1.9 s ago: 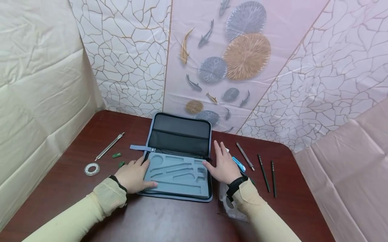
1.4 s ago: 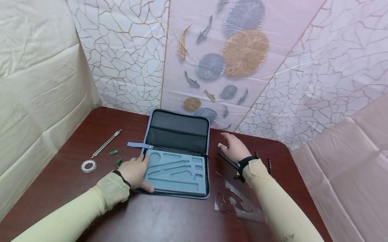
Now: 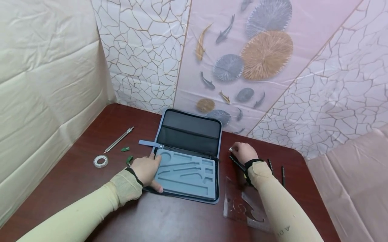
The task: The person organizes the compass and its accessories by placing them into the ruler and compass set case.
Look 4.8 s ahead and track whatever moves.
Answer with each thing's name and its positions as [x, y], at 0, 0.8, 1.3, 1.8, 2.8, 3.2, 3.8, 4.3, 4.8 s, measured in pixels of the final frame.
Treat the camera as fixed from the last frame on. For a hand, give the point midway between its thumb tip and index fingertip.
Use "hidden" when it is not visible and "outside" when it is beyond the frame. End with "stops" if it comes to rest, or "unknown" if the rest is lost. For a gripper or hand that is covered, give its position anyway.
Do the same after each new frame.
small white eraser: [232, 149] [209, 156] [205, 161] stops
right hand: [235, 149] [213, 156] [208, 162] [209, 163] [213, 165] [213, 165] [230, 160] [241, 162] [246, 166]

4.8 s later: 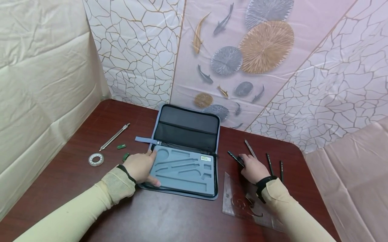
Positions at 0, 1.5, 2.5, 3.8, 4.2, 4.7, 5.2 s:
dark green pencil: [243, 165] [213, 161] [181, 183] stops
right hand: [245, 161] [214, 162] [183, 183] [183, 184] [185, 184] [216, 154] [261, 157]

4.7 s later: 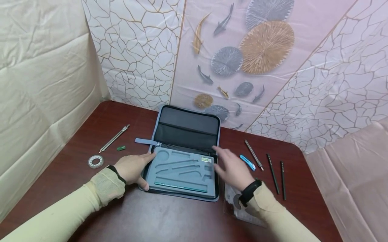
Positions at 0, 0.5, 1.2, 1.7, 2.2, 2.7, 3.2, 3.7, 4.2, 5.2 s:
dark green pencil: [273, 174] [272, 170] [271, 166] [271, 166] [270, 166] [275, 165] [249, 156] [208, 160] [194, 175] [180, 185]
right hand: [217, 155] [262, 157] [275, 168] [275, 169] [275, 170] [275, 167] [250, 155] [211, 163] [195, 174] [184, 184]

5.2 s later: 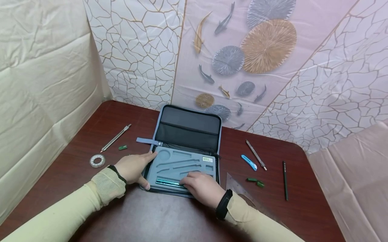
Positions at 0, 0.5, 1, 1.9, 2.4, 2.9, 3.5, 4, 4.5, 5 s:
dark green pencil: [285, 181] [285, 181] [285, 181] [285, 181] [285, 181] [285, 181] [285, 178] [285, 179] [260, 174] [234, 168]
right hand: [185, 184] [186, 185] [185, 185] [186, 184] [226, 164] [275, 168] [287, 177] [287, 183] unknown

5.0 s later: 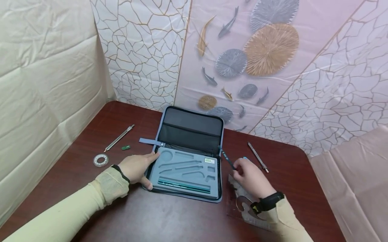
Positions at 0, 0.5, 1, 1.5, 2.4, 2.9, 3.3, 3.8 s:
dark green pencil: [236, 169] [211, 173] [193, 179] [184, 182] stops
right hand: [238, 170] [213, 174] [199, 180] [193, 183] [195, 185] [208, 167] [225, 152] [225, 154]

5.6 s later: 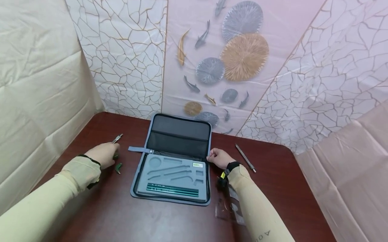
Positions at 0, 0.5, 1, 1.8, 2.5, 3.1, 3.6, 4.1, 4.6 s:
small green lead case: [116, 156] hidden hidden hidden [178, 161] stops
left hand: [123, 158] [122, 155] [123, 160] [157, 156] [181, 161] [181, 161] [181, 162] [182, 160] [138, 157]

